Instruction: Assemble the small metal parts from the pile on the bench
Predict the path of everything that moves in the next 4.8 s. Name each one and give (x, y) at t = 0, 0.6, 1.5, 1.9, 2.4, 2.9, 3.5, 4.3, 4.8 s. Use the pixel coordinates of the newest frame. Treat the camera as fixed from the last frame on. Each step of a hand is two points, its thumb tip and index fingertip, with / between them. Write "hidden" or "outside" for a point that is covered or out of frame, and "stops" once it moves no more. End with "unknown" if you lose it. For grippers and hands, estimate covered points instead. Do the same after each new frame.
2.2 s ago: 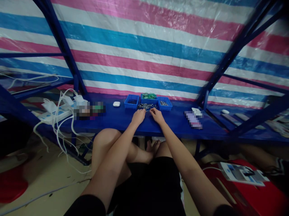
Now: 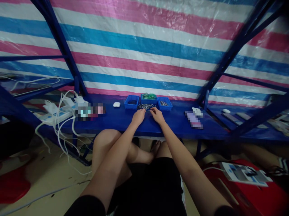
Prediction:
right hand: (151, 111)/(150, 111) (150, 112)/(149, 112) (151, 111)/(149, 111) (151, 110)/(149, 113) (150, 111)/(149, 112) (152, 113)/(149, 112) (154, 111)/(154, 104) (151, 113)/(152, 111) (155, 113)/(154, 111)

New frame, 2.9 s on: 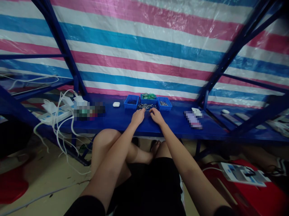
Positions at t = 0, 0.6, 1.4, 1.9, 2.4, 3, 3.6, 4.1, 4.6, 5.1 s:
right hand: (152, 113)/(149, 112) (153, 111)/(154, 104) (151, 113)/(152, 111) (154, 113)/(154, 111) (154, 112)/(153, 112) (150, 113)/(148, 113) stops

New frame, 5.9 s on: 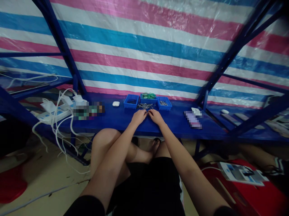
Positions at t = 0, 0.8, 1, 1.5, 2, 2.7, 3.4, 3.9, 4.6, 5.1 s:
right hand: (149, 113)/(147, 113) (149, 113)/(147, 113) (148, 114)/(147, 114) (149, 112)/(148, 111) (150, 111)/(149, 112) (150, 111)/(149, 112) (151, 111)/(149, 111) (151, 111)/(149, 110) (154, 109)/(157, 103) (147, 114)/(147, 110)

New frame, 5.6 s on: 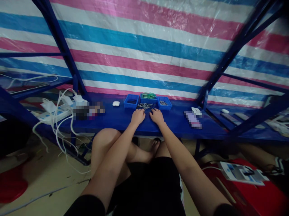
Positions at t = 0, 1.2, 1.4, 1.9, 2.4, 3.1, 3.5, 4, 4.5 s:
right hand: (150, 112)/(151, 110) (153, 112)/(153, 111) (153, 112)/(153, 112) (149, 112)/(148, 113) (148, 114)/(148, 114) (149, 112)/(147, 113) (148, 114)/(146, 114) (150, 112)/(148, 112) (150, 111)/(149, 112)

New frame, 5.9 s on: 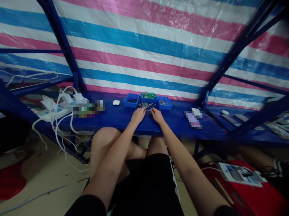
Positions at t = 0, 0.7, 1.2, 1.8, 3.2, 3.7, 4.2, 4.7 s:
small metal screw: (148, 110) (147, 110) (148, 110) (155, 106) hidden hidden hidden hidden
right hand: (151, 110)/(149, 112) (150, 110)/(149, 111) (151, 111)/(149, 110) (156, 108)/(154, 106) (147, 114)/(147, 111) stops

